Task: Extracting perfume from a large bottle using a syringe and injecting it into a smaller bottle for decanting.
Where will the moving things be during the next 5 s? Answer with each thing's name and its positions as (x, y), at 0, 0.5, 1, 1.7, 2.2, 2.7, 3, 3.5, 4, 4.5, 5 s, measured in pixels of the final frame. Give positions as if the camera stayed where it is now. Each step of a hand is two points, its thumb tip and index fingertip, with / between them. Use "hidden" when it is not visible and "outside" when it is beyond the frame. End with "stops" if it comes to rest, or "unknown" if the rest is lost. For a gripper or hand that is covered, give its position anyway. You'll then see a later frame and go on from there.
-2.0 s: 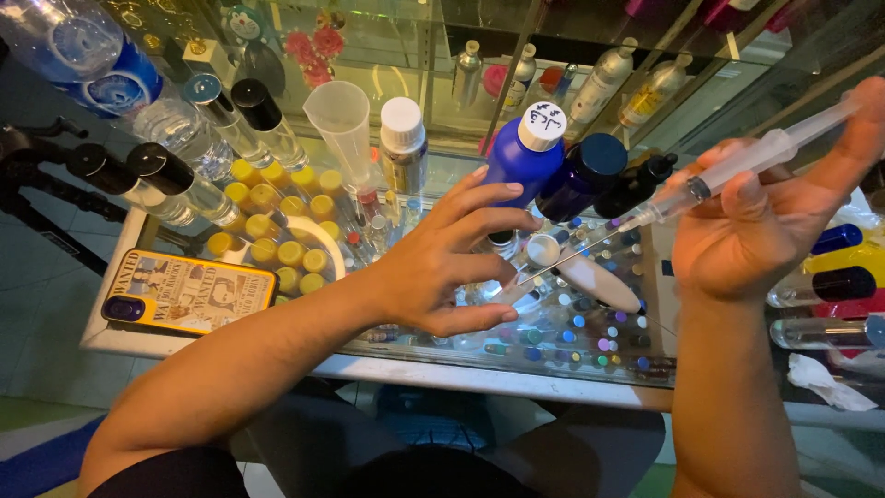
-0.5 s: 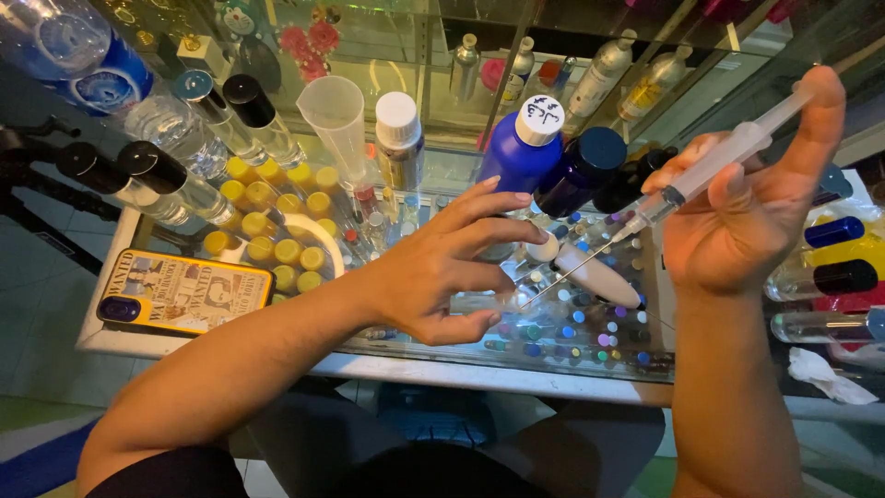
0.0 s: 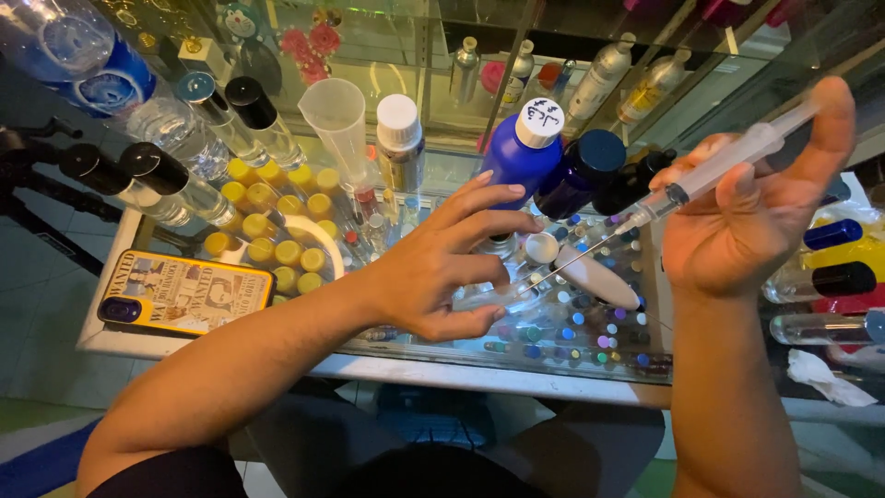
clear plastic syringe with needle: (719, 169) (730, 176) (725, 178) (706, 178) (707, 179) (712, 182) (709, 183) (706, 188) (751, 155) (728, 158) (714, 160)
left hand: (501, 312)/(501, 298) (510, 311)/(486, 289) (511, 311)/(488, 290) (503, 314)/(503, 302) (500, 312)/(503, 302) (511, 318)/(485, 298) (513, 321)/(482, 297) (510, 314)/(488, 293) (509, 306)/(502, 286) (509, 324)/(515, 296) (506, 330)/(521, 291)
right hand: (732, 167)/(826, 90) (738, 174)/(832, 102) (741, 176)/(832, 108) (731, 173)/(808, 101) (731, 173)/(803, 106) (740, 176)/(816, 119) (740, 179)/(812, 124) (741, 180)/(805, 130) (788, 156)/(852, 120) (759, 158)/(835, 119) (744, 156)/(824, 120)

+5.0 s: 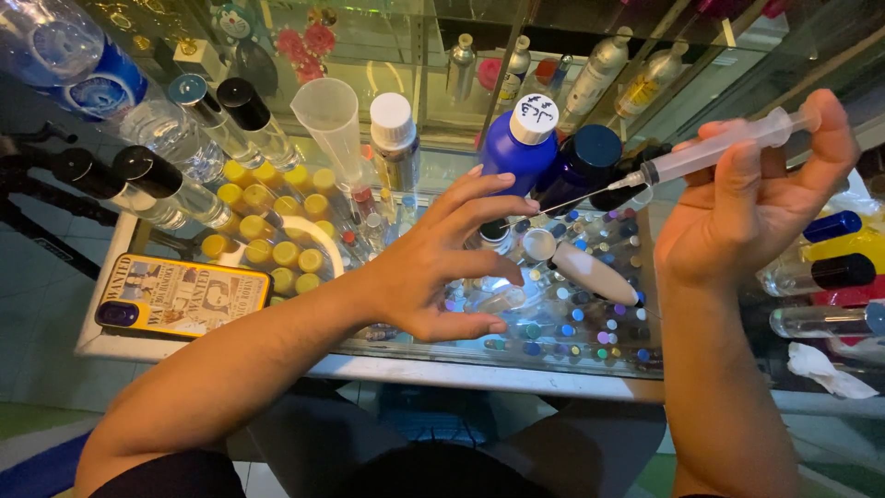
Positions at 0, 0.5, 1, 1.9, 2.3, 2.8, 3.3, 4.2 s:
clear plastic syringe with needle: (709, 152) (707, 156) (708, 170) (648, 193) (645, 199) (644, 200) (648, 199) (664, 197)
open silver aluminium perfume bottle: (488, 241) (488, 241) (491, 247) (503, 247) (505, 250) stops
left hand: (503, 327)/(517, 288) (486, 278)/(494, 208) (498, 282)/(501, 219) (499, 281)/(513, 216) (499, 283)/(516, 223) stops
right hand: (740, 148)/(820, 110) (737, 153)/(823, 116) (740, 164)/(813, 105) (708, 176)/(652, 181) (699, 173)/(653, 198) (698, 169)/(647, 204) (719, 171)/(646, 205) (752, 181)/(647, 218)

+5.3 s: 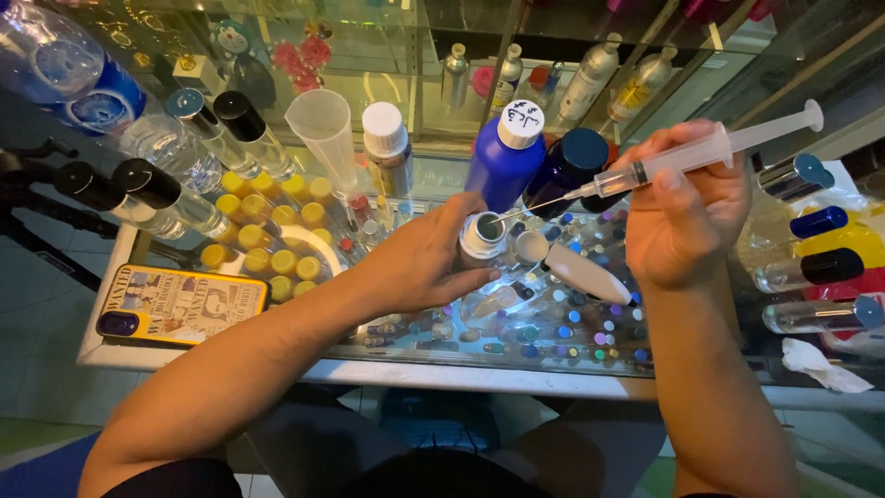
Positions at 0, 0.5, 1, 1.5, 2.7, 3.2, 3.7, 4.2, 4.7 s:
clear plastic syringe with needle: (678, 159) (681, 161) (699, 152) (742, 143) (707, 167) (707, 174) (703, 172) (711, 178) (697, 179)
left hand: (495, 279)/(490, 209) (494, 276)/(485, 205) (486, 265)/(482, 203) (466, 268)/(480, 206) (502, 318)/(490, 292) (500, 321)/(504, 300) (498, 321)/(491, 299) (501, 319)/(474, 293) (498, 319)/(485, 300)
right hand: (661, 171)/(677, 137) (665, 170)/(693, 126) (680, 160)/(796, 89) (707, 160)/(822, 87) (705, 167)/(803, 92) (713, 174)/(808, 99) (715, 173)/(801, 97) (716, 177)/(794, 101) (718, 173)/(791, 97)

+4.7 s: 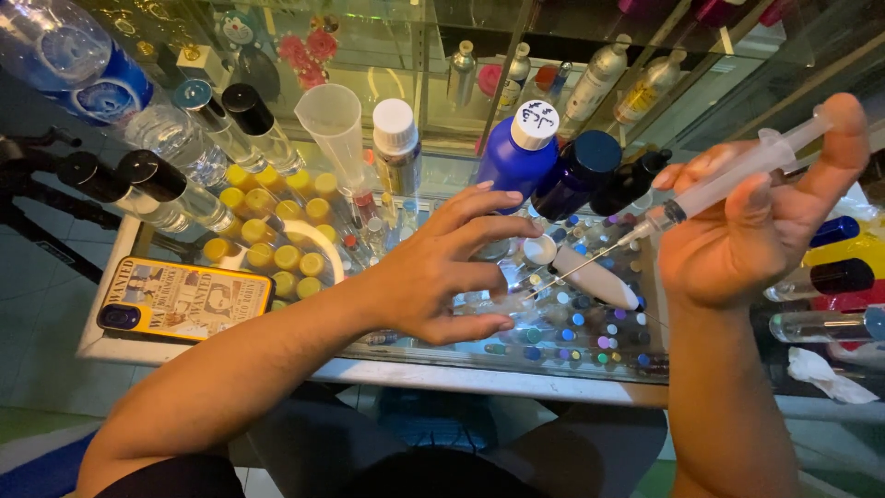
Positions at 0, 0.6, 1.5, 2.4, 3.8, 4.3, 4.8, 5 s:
clear plastic syringe with needle: (718, 187) (712, 190) (718, 190) hidden (609, 269) stops
left hand: (511, 324)/(496, 303) (509, 323)/(508, 304) (516, 324)/(493, 297) (517, 318)/(515, 289) (513, 329)/(516, 285) (521, 333)/(524, 281) (475, 296)/(519, 258) (465, 280)/(499, 239)
right hand: (739, 181)/(817, 106) (747, 181)/(818, 109) (753, 184)/(820, 131) (620, 258)/(603, 214) unknown

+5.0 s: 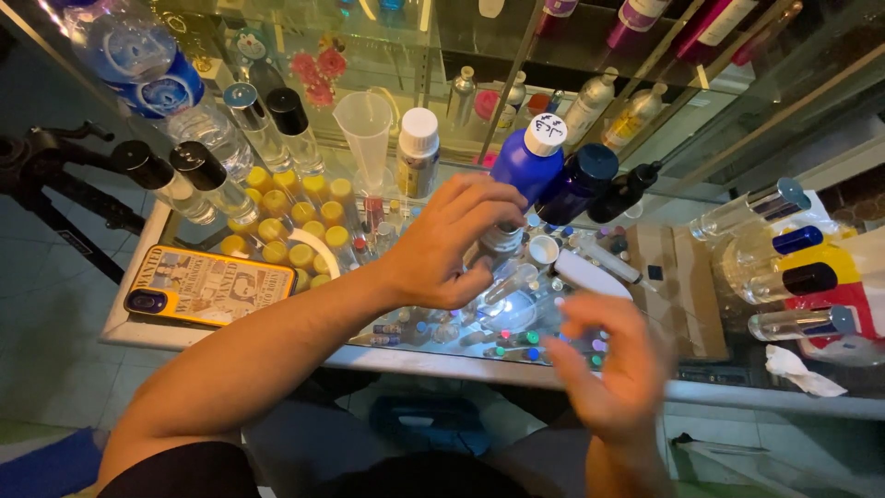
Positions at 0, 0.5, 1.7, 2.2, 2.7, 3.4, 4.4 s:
small narrow clear measuring cylinder: (506, 285) (509, 286) (605, 175) (571, 197) (549, 206) (534, 206) (533, 201)
translucent conical measuring cup: (366, 138) (366, 138) (480, 198) (467, 195) (473, 203) stops
left hand: (483, 263)/(516, 226) (415, 157)/(415, 95) (488, 221)/(494, 135) (487, 229)/(478, 162) (495, 230)/(485, 164) (498, 233)/(487, 167) (502, 238)/(487, 174)
right hand: (558, 348)/(573, 320) (495, 304)/(503, 296) (582, 194)/(599, 193) (558, 202)/(574, 188) (541, 215)/(558, 197) (538, 214)/(551, 199) (553, 200)/(558, 195)

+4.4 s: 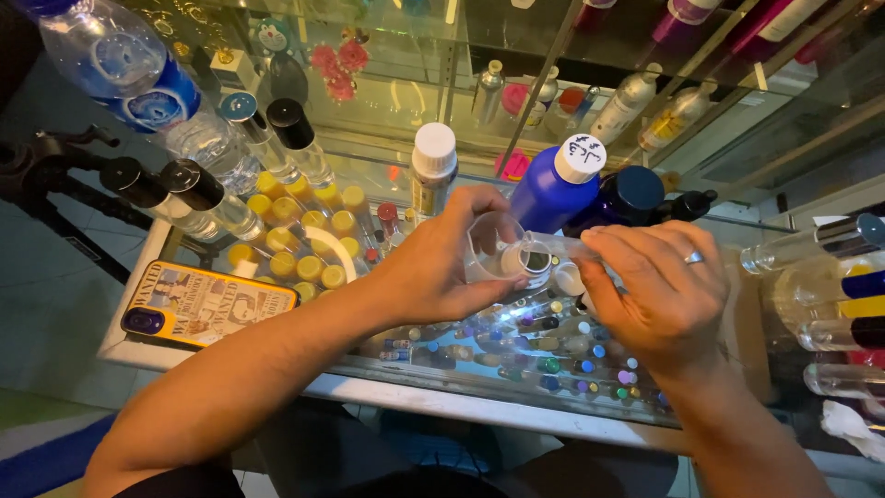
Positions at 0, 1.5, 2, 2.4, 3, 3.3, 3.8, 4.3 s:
left hand: (521, 287)/(507, 214) (515, 288)/(517, 205) (515, 292)/(520, 206) (515, 291)/(526, 202) (517, 290)/(530, 181) (515, 291)/(529, 182) (517, 291)/(529, 207) (517, 293)/(533, 212)
right hand: (583, 244)/(590, 240) (598, 231)/(601, 236) stops

